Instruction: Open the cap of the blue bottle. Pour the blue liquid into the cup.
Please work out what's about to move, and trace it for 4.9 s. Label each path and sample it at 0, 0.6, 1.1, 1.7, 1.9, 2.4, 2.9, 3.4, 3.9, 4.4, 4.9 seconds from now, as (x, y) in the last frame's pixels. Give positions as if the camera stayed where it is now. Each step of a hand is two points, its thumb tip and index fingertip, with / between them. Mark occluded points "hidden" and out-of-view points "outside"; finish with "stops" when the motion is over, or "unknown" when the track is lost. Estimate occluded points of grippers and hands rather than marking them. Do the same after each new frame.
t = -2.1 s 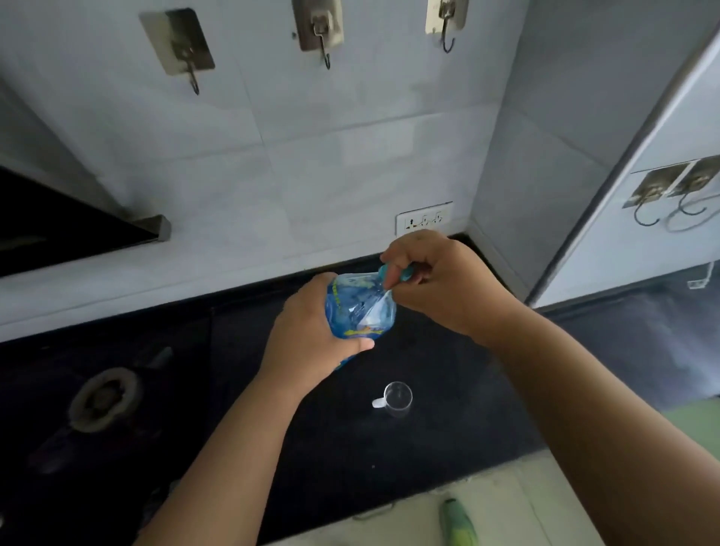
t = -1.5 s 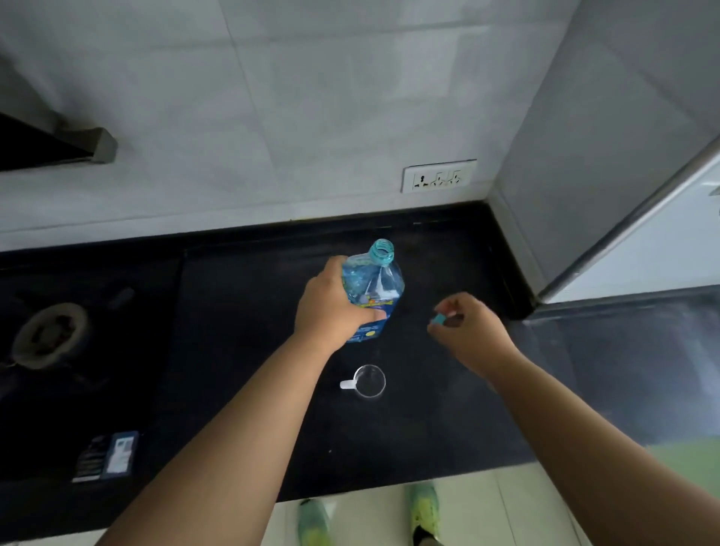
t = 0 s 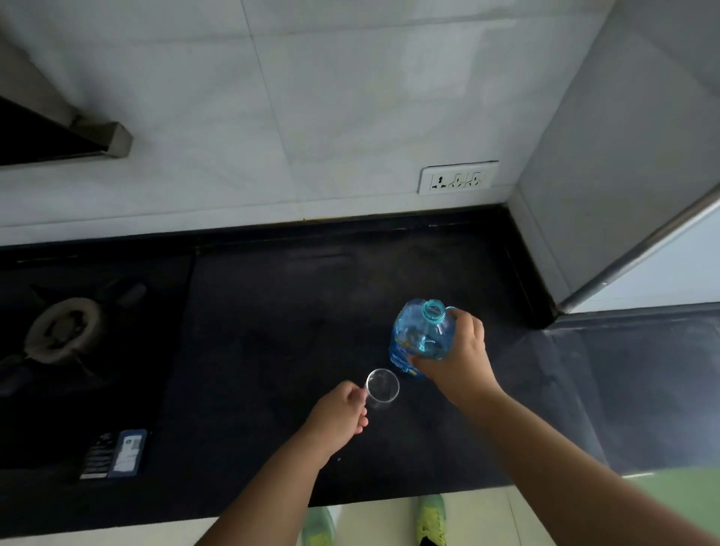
blue plastic bottle: (421, 338) (470, 291) (543, 187) (584, 181) (581, 179) (576, 171) (470, 252) (433, 354) (427, 347) (420, 353) (396, 367)
small clear cup with handle: (381, 387) (385, 317) (348, 267) (328, 273) (326, 274) (321, 273) (331, 271) (335, 341) (371, 359) (370, 334) (370, 334)
left hand: (361, 389)/(369, 399) (354, 319)/(360, 361) (295, 247)/(285, 333) (270, 248)/(252, 342) (261, 248)/(246, 339) (261, 251)/(248, 333) (286, 267)/(280, 336) (318, 353)/(324, 379) (354, 367)/(364, 382) (380, 371)/(381, 321) (406, 395)/(389, 341)
right hand: (412, 361)/(445, 313) (439, 327)/(493, 260) (494, 236)/(526, 111) (532, 231)/(540, 112) (528, 232)/(527, 118) (522, 222)/(517, 105) (456, 289)/(492, 196) (422, 371)/(454, 322) (428, 370)/(452, 319) (419, 377)/(436, 324) (453, 342)/(446, 307)

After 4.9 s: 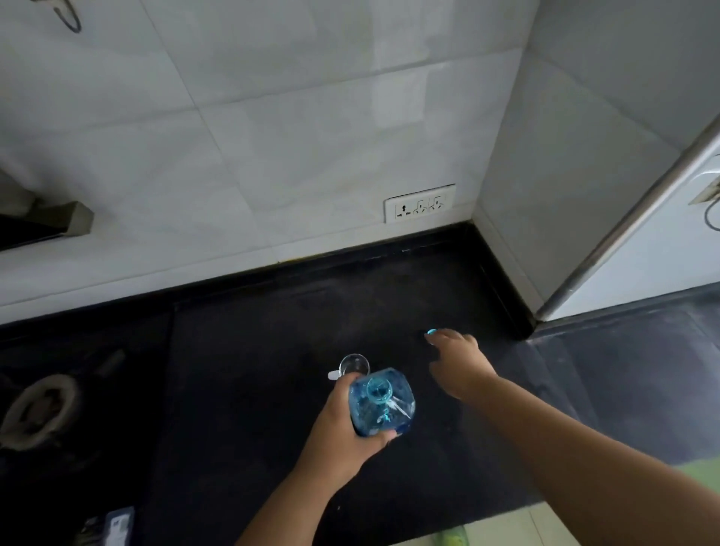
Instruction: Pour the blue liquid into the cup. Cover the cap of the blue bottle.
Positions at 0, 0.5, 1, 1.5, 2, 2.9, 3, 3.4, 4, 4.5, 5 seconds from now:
blue plastic bottle: (381, 404) (380, 404) (385, 410) (331, 377) (255, 375) (265, 374) (266, 369) (272, 370) (275, 378) (281, 368) (274, 351)
light blue bottle cap: (431, 333) (435, 344) (441, 362) (390, 320) (322, 324) (314, 343) (323, 325) (333, 329) (330, 319) (361, 309) hidden
left hand: (395, 433)/(371, 378) (393, 434)/(367, 383) (405, 445)/(376, 391) (358, 433)/(301, 347) (273, 433)/(216, 328) (286, 424)/(237, 325) (284, 419)/(236, 322) (286, 421)/(243, 322) (298, 429)/(259, 320) (293, 425)/(265, 307) (300, 396)/(255, 298)
right hand: (438, 366)/(428, 331) (444, 395)/(435, 391) (431, 370)/(442, 359) (381, 347)/(366, 294) (345, 353)/(301, 319) (277, 313)/(285, 276) (300, 336)/(284, 299) (311, 276)/(394, 360) (303, 356)/(349, 312) (304, 296)/(369, 308) (356, 240)/(416, 305)

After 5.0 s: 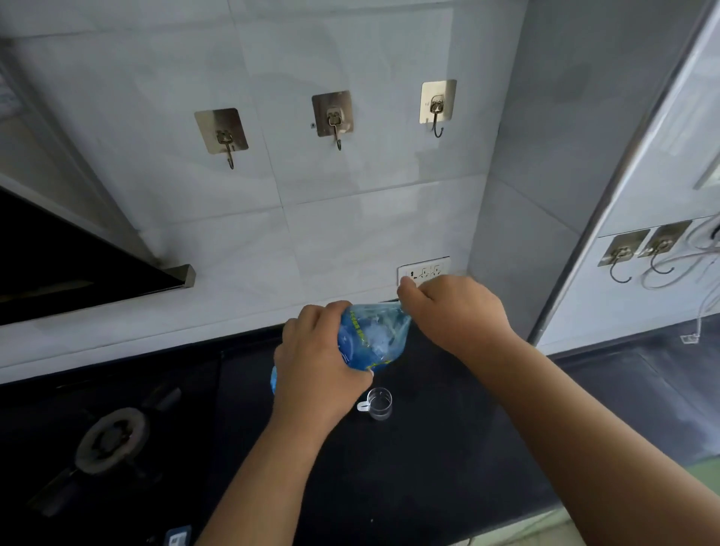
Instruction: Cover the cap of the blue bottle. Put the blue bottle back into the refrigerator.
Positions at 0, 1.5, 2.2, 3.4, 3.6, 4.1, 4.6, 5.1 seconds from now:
blue plastic bottle: (360, 340) outside hidden hidden hidden hidden hidden hidden
left hand: (371, 372)/(354, 307) outside unknown
right hand: (407, 277)/(438, 314) outside unknown

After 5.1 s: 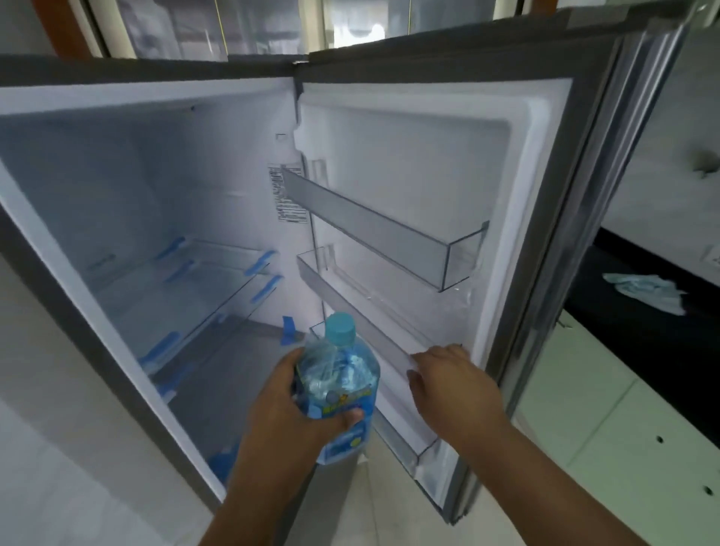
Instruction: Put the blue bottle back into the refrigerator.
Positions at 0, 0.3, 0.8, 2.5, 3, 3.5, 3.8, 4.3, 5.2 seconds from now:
blue plastic bottle: (339, 392) (399, 350) (424, 321) (234, 395) (198, 391) (180, 394) stops
light blue bottle cap: (340, 328) (393, 294) (408, 279) (257, 360) (220, 357) (213, 355) stops
gray refrigerator door: (433, 265) (432, 253) (359, 319) (359, 319) (359, 319) (359, 319) (359, 319) (359, 319) (424, 237)
left hand: (359, 421)/(326, 363) (418, 370)/(381, 321) (434, 336)/(409, 302) (226, 412)/(202, 405) unknown
right hand: (413, 371)/(413, 361) (493, 343)/(472, 331) (431, 363)/(422, 310) (241, 382)/(249, 387) (222, 384)/(204, 374) (241, 361)/(230, 345) (303, 319)/(299, 305) (441, 297)/(440, 286) (568, 241)/(583, 209)

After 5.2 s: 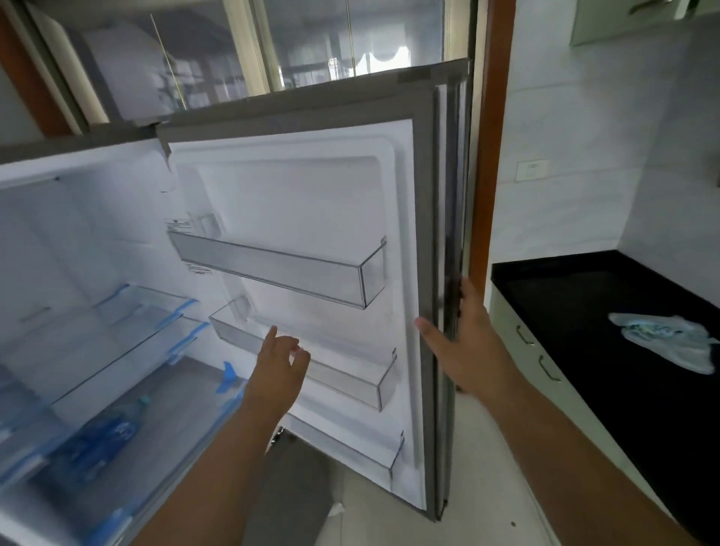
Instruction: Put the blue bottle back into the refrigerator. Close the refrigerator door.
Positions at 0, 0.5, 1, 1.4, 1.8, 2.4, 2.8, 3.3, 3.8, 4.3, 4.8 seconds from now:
gray refrigerator door: (315, 293) (271, 324) (130, 357) (58, 363) (17, 352) outside stops
left hand: (298, 352)/(300, 347) (199, 415)/(196, 408) outside/(61, 533) outside outside (26, 526)/(49, 502) outside unknown
right hand: (412, 317)/(456, 270) (289, 449)/(335, 371) outside/(128, 484) (3, 518)/outside outside (80, 535)/(104, 483) outside unknown

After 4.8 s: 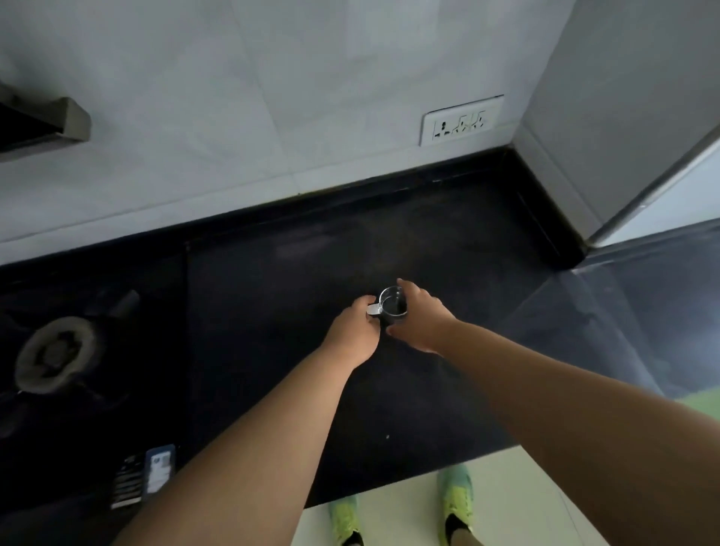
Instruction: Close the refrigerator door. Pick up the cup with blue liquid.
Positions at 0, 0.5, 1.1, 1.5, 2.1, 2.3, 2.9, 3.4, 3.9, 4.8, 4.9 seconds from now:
small clear cup with handle: (393, 304) (409, 317) (376, 369) outside hidden hidden hidden hidden hidden outside outside
left hand: (372, 314)/(374, 298) (386, 318)/(386, 314) (334, 381)/(345, 380) outside unknown
right hand: (389, 327)/(401, 278) (402, 343)/(414, 301) (377, 421)/(359, 349) outside unknown

